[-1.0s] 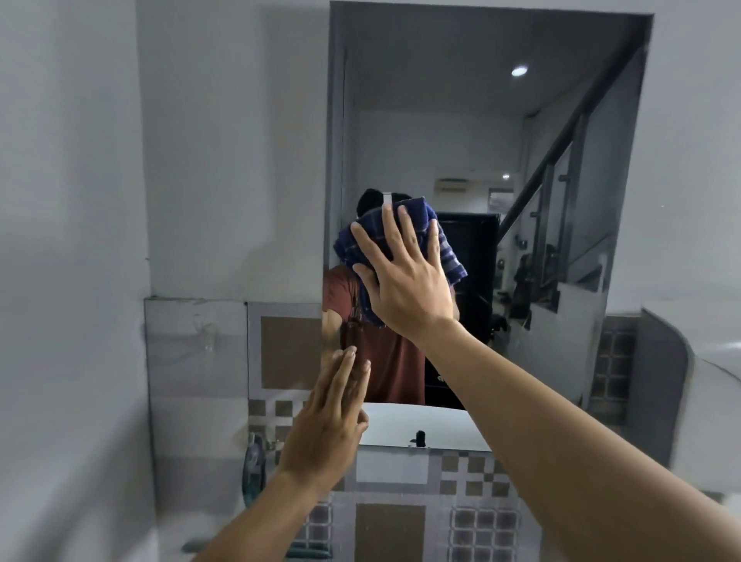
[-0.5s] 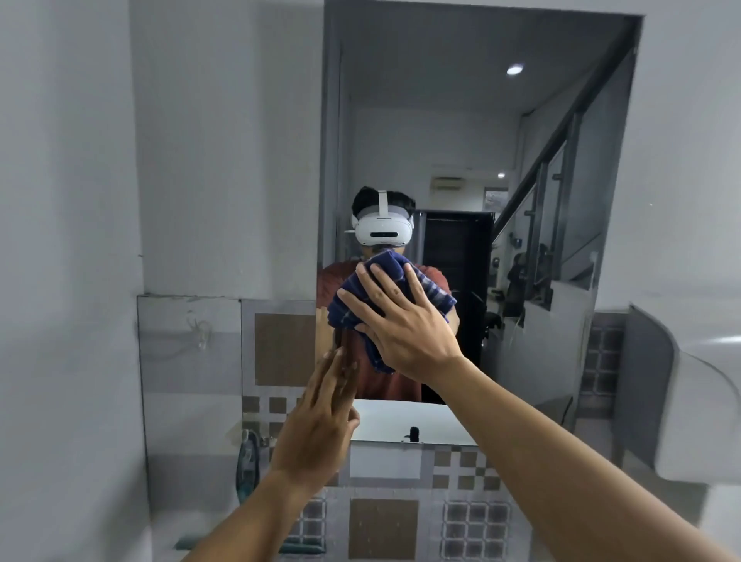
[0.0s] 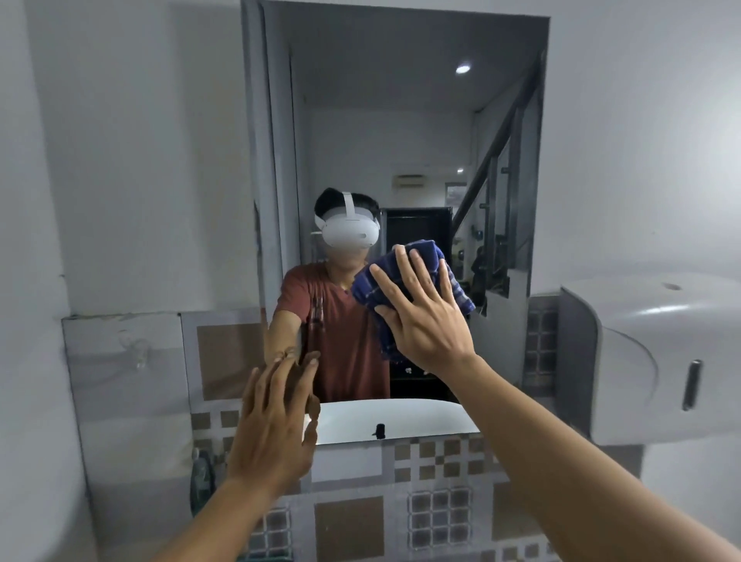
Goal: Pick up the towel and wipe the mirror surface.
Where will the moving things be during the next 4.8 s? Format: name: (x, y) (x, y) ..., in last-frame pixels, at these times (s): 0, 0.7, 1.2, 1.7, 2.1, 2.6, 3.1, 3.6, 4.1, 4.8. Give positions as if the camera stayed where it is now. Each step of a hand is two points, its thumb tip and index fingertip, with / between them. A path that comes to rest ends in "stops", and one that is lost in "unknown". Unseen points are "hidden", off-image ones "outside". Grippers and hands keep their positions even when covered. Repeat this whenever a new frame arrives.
blue plaid towel: (412, 290) (482, 288) (484, 330) (442, 342) (349, 335) (329, 375) (430, 358) (485, 387) (436, 414) (323, 414)
left hand: (312, 422)/(305, 362) (340, 365)/(340, 312) (341, 318)/(339, 269) (319, 261)/(319, 214) (307, 257)/(309, 215) (310, 267)/(311, 218) (324, 310)/(321, 258) stops
right hand: (383, 304)/(380, 264) (466, 282)/(476, 246) (468, 324)/(486, 293) (419, 338)/(435, 305) (318, 347)/(327, 311) (304, 400)/(292, 366) (404, 371)/(410, 328) (458, 387)/(485, 350) (409, 431)/(419, 388) (310, 449)/(282, 419)

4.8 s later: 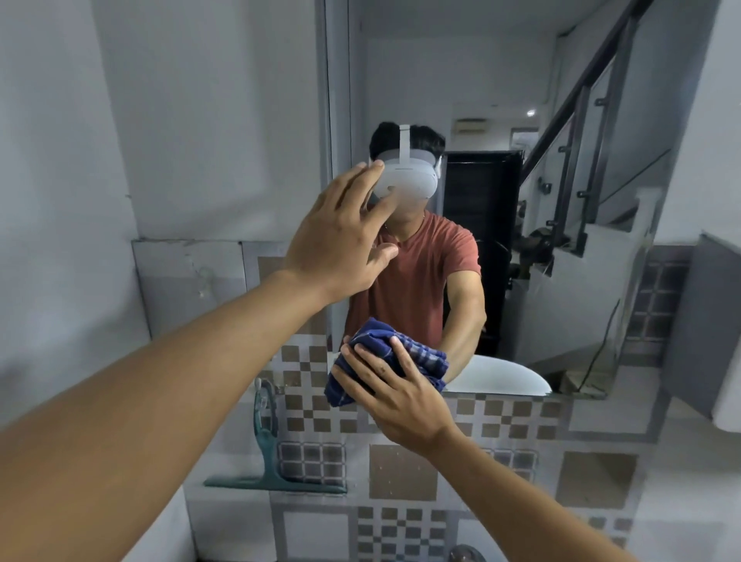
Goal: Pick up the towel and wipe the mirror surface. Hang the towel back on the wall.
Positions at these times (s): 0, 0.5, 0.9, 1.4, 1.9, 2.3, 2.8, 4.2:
blue plaid towel: (384, 359) (343, 412) (309, 396) (176, 360) (180, 266) (190, 297) stops
left hand: (392, 246)/(392, 183) (366, 253)/(371, 209) (286, 364)/(303, 358) (180, 282)/(184, 277) (144, 207)/(144, 195) (140, 252)/(168, 250) (146, 256)/(176, 238) (165, 257)/(173, 241)
right hand: (370, 392)/(343, 360) (332, 429)/(309, 403) (329, 350)/(312, 332) (216, 323)/(219, 270) (214, 230)/(195, 211) (221, 269)/(214, 261) (203, 277)/(195, 258) (201, 281)/(197, 240)

